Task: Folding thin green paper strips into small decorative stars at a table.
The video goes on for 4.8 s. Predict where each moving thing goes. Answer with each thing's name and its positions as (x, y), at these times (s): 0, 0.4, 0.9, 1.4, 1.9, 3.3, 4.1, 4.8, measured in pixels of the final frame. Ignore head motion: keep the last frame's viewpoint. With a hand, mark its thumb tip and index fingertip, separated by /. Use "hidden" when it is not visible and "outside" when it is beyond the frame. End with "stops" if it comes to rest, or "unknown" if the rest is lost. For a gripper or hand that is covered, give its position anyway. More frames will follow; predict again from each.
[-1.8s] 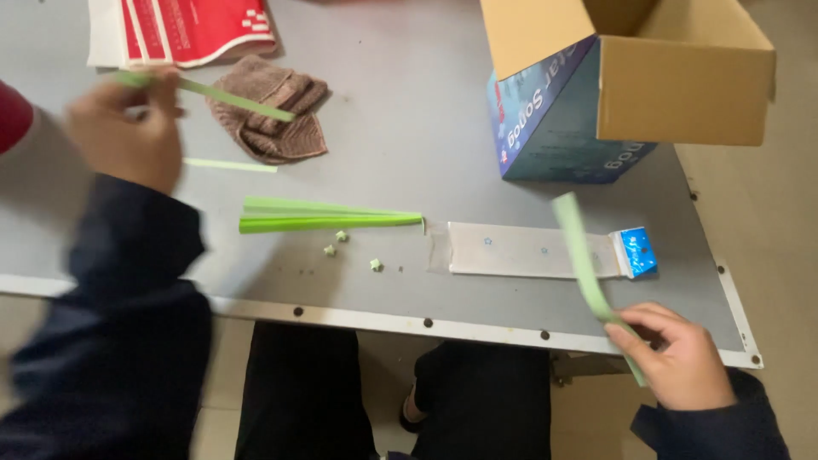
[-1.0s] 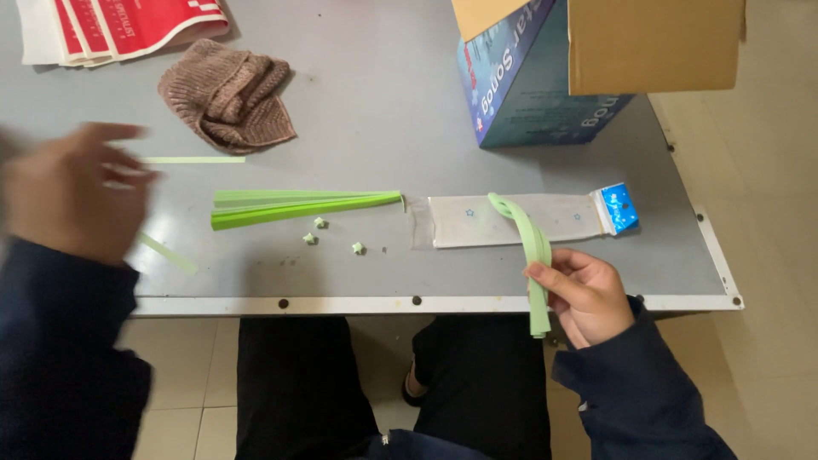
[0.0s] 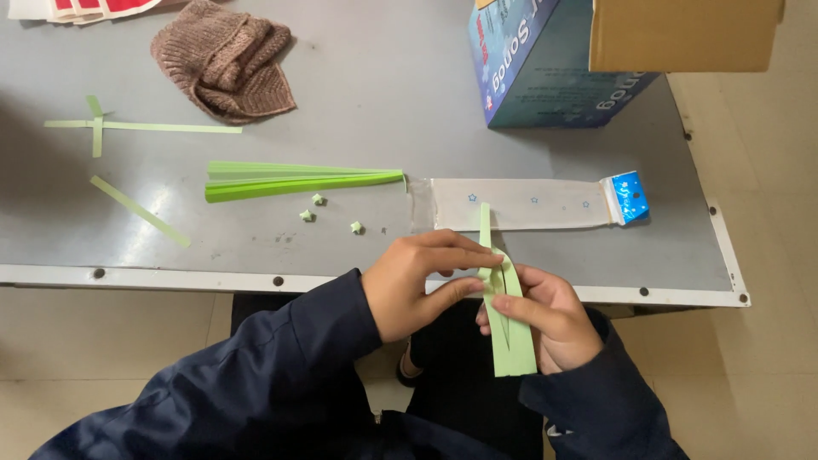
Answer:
bundle of pale green paper strips: (506, 300) (490, 280) (489, 276) (490, 285) (483, 286) (536, 198) (563, 246) (563, 246)
long pale green paper strip: hidden (499, 323) (477, 343) (455, 363) (480, 345) (393, 298) (421, 392) (405, 375)
left hand: (482, 282)/(499, 259) (475, 270)/(480, 270) (426, 250)/(411, 181) (465, 291)/(468, 222) (431, 245)/(446, 229) (399, 231)/(406, 226) (422, 429)/(439, 381) (405, 408)/(422, 391)
right hand: (491, 297)/(486, 278) (488, 289)/(465, 281) (481, 301)/(468, 294) (480, 310)/(474, 306) (475, 316)/(469, 313) (540, 229)/(560, 186) (440, 402)/(427, 395) (437, 435)/(427, 414)

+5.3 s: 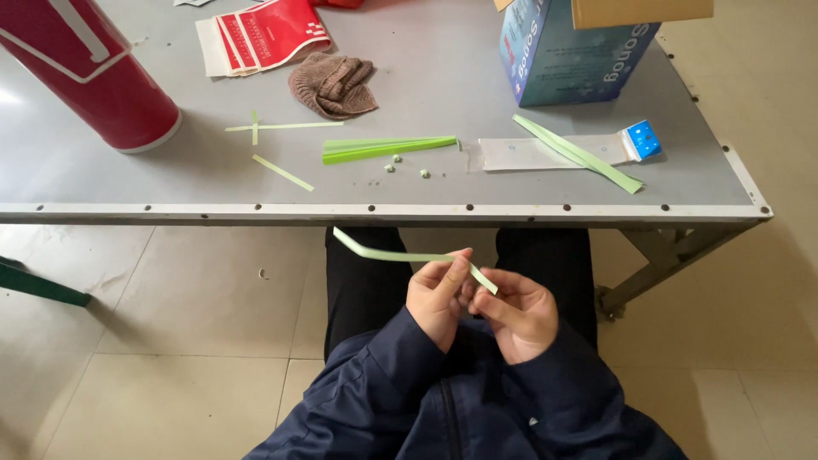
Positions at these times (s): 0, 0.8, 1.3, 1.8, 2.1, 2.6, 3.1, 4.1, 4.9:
long pale green paper strip: (415, 257) (461, 256) (497, 254) (509, 266) (526, 275) (521, 267) (508, 271) (525, 271) (521, 264)
left hand: (464, 257)/(472, 251) (456, 253)/(467, 243) (481, 270)/(483, 262) (478, 279)/(478, 276) (482, 281)/(478, 274) (476, 281)/(472, 276) (475, 277)/(472, 273) (473, 270)/(465, 271) (471, 271)/(465, 271)
right hand: (481, 302)/(484, 271) (511, 259)/(505, 256) (496, 276)/(495, 259) (485, 287)/(491, 277) (480, 287)/(486, 282) (492, 280)/(493, 279) (476, 285)/(479, 278) (478, 284)/(485, 279) (482, 287)/(488, 276)

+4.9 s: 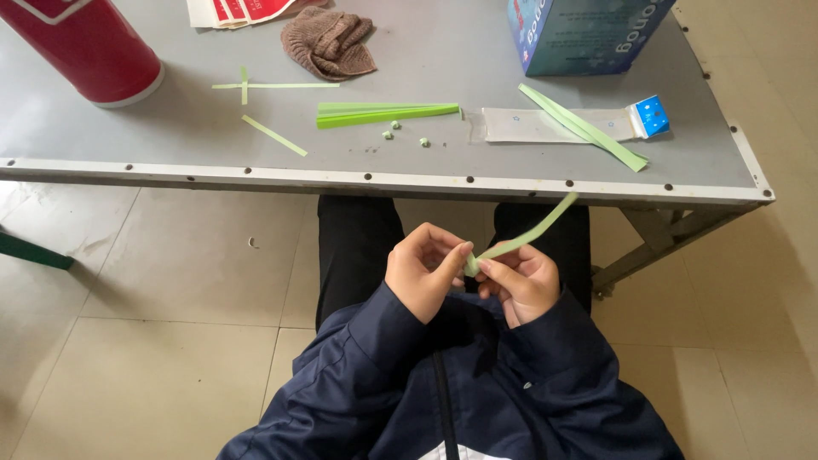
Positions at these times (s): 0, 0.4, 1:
long pale green paper strip: (521, 240) (501, 242) (513, 240)
left hand: (470, 246)/(463, 246) (472, 250)/(462, 238) (478, 264)/(476, 254)

